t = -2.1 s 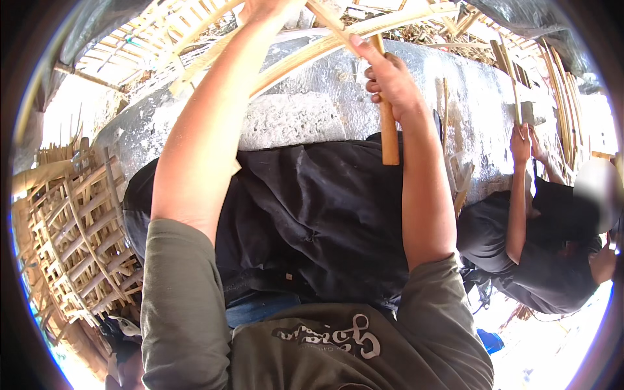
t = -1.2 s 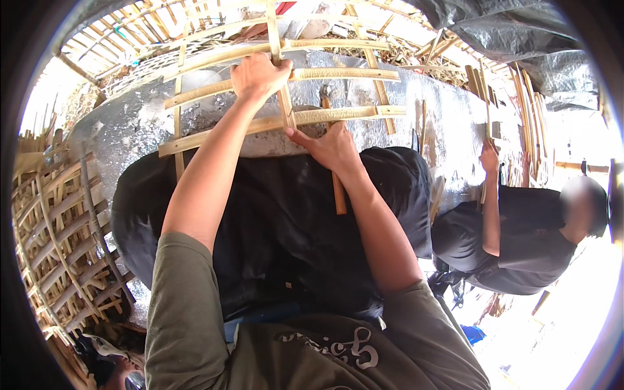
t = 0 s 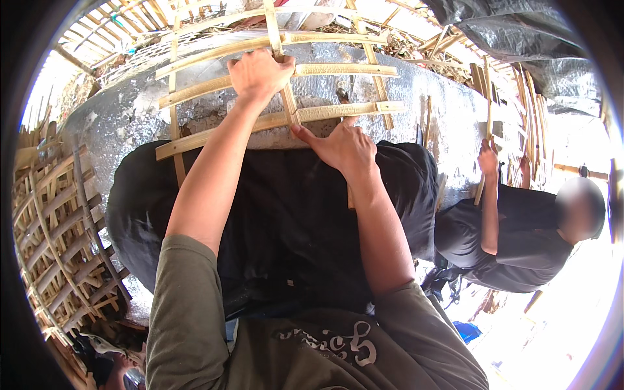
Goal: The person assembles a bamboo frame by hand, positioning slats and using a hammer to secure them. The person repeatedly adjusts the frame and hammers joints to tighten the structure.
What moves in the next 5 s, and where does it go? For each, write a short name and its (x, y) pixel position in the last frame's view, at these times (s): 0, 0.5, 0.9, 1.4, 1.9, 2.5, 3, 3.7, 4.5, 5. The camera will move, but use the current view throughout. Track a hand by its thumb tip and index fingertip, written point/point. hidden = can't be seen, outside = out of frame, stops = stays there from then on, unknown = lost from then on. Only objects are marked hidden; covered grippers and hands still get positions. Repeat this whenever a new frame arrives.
wooden-handled hammer: (348, 148) (348, 149) (350, 148) (348, 150) (351, 150) (381, 163) (382, 153) (421, 153) (330, 172) (330, 167)
left hand: (289, 62)/(270, 67) (289, 63)/(269, 72) (293, 69)/(273, 84) (297, 70)/(272, 87) (307, 74)/(271, 78) (311, 77)/(275, 71) stops
right hand: (293, 133)/(363, 117) (292, 133)/(361, 118) (292, 130)/(359, 114) (290, 131)/(357, 114) (309, 119)/(354, 119) (369, 149)/(358, 133) (382, 147)/(363, 131) (416, 148)/(407, 150) (326, 162)/(336, 162) (328, 164)/(336, 161)

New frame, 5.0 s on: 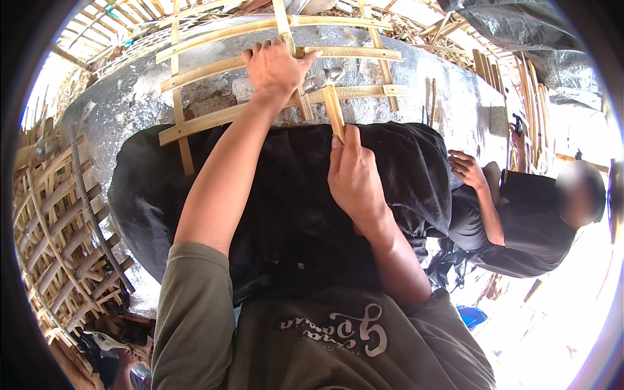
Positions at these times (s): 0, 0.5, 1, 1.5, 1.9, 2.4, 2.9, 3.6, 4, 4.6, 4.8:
bamboo slat lattice frame: (284, 29) (284, 31) (286, 33) (286, 35) (284, 37) (286, 37) (286, 38) (289, 44) (288, 42) (291, 43) (293, 44)
wooden-handled hammer: (341, 144) (376, 126) (362, 134) (362, 132) (346, 141) (363, 131) (376, 123) (369, 130) (344, 148) (378, 131) (352, 151)
left hand: (316, 57)/(278, 50) (317, 57)/(278, 52) (314, 56)/(278, 54) (317, 56)/(280, 53) (316, 57)/(280, 55) (320, 57)/(282, 56) (319, 57)/(283, 57) (321, 56)/(288, 60) stops
right hand: (339, 141)/(347, 138) (360, 136)/(369, 127) (343, 144)/(353, 137) (343, 143)/(355, 133) (338, 146)/(349, 136) (345, 142)/(356, 136) (351, 135)/(360, 130) (344, 143)/(358, 138) (340, 148)/(350, 144) (350, 144)/(360, 140) (350, 146)/(358, 143)

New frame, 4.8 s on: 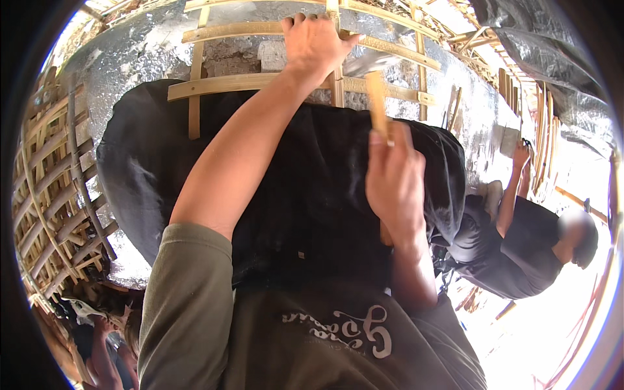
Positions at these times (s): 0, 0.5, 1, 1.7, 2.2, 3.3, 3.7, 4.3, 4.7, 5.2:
bamboo slat lattice frame: (332, 14) (333, 16) (335, 13) (334, 8) (333, 5) (332, 4) (333, 3) (334, 4) outside outside
wooden-handled hammer: (381, 138) (366, 138) (420, 128) (423, 127) (368, 140) (397, 142) (410, 139) (373, 144) (422, 136) (425, 141)
left hand: (363, 37)/(323, 32) (364, 34)/(332, 22) (362, 32)/(327, 32) (362, 37)/(327, 33) (363, 38)/(329, 34) (361, 32)/(326, 37) (357, 26)/(326, 35) (349, 24)/(325, 34) (344, 6)/(321, 14) outside
right hand: (379, 132)/(389, 130) (373, 134)/(383, 136) (385, 127)/(393, 131) (391, 131)/(398, 137) (362, 134)/(373, 138) (406, 119)/(385, 134) (422, 119)/(401, 123) (366, 135)/(370, 144) (434, 129)/(407, 132) (444, 131)/(419, 129)

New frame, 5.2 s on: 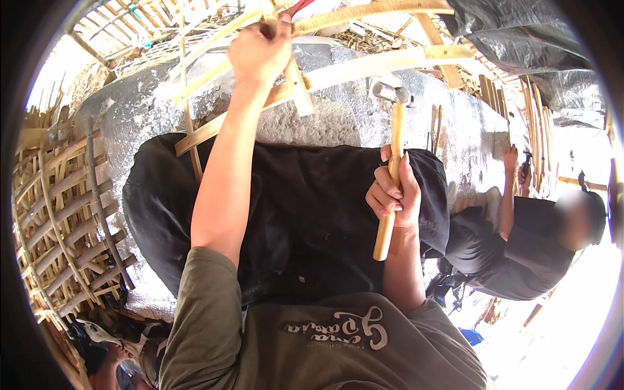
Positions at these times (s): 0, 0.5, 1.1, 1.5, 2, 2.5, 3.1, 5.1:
bamboo slat lattice frame: (278, 19) outside outside outside outside outside outside (208, 57)
wooden-handled hammer: (395, 168) (382, 169) (375, 170) (371, 172) (374, 170) (373, 170) (371, 172) (352, 162)
left hand: (289, 20)/(275, 43) outside/(228, 13) outside/(247, 21) (271, 6)/(262, 30) (276, 10)/(265, 34) (281, 13)/(269, 35) (267, 8)/(255, 37) (173, 108)/(203, 133)
right hand: (412, 155)/(387, 158) (400, 160)/(369, 165) (389, 159)/(361, 167) (385, 160)/(356, 168) (387, 156)/(358, 163) (387, 156)/(358, 162) (382, 154)/(353, 160) (350, 154)/(336, 144)

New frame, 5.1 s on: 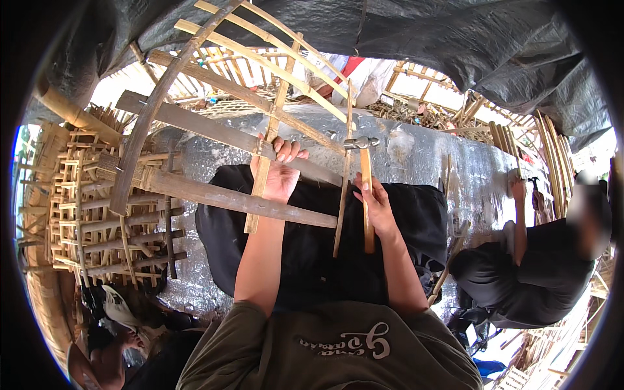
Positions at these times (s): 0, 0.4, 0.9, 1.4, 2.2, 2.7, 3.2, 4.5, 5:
bamboo slat lattice frame: (277, 113) (267, 120) (263, 144) (264, 155) (264, 160) stops
left hand: (257, 136)/(273, 152) (249, 145)/(263, 158) (250, 163)/(260, 168) (262, 175)/(276, 170) (300, 209)/(319, 207) (256, 177)/(255, 179) (176, 158)/(176, 162) (192, 196)/(201, 189) (227, 159)/(238, 147)
right hand: (364, 183)/(356, 179) (363, 179)/(354, 178) (342, 201)/(350, 187) (344, 202)/(349, 191) (347, 197)/(354, 184) (347, 199)/(357, 188) (347, 200)/(356, 189) (348, 201)/(354, 192) (349, 204)/(357, 194)

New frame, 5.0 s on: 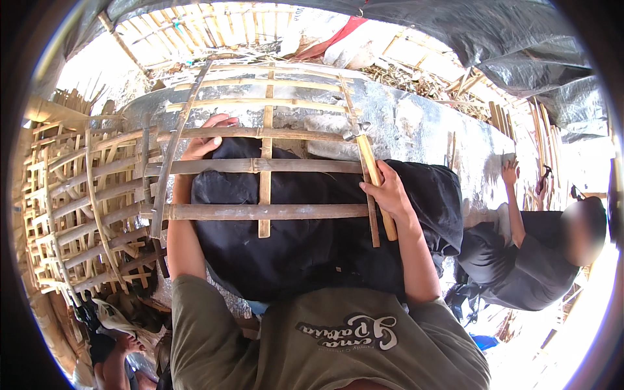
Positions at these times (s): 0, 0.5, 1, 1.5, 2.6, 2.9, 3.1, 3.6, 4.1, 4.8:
bamboo slat lattice frame: (268, 133) (262, 108) (265, 78) (281, 60) (184, 78) (211, 73) (218, 64) (193, 59) (208, 49) (229, 66)
wooden-handled hammer: (375, 178) (378, 165) (384, 124) (395, 118) (404, 143) (383, 190) (391, 187) (353, 275) (306, 294) (283, 320)
left hand: (218, 136)/(229, 119) (174, 80)/(187, 99) (166, 72)/(181, 85) (188, 38)/(217, 32) (113, 89)/(125, 76) (142, 81)/(156, 73) (142, 89)/(161, 78) (67, 105)/(88, 82) (78, 74)/(109, 53) (105, 51)/(140, 45)
right hand: (362, 184)/(370, 173) (364, 172)/(369, 159) (369, 128)/(373, 112) (379, 121)/(384, 106) (390, 142)/(388, 129) (387, 194)/(383, 174) (383, 186)/(390, 177) (344, 296)/(344, 284) (314, 303)/(305, 291) (286, 321)/(278, 320)

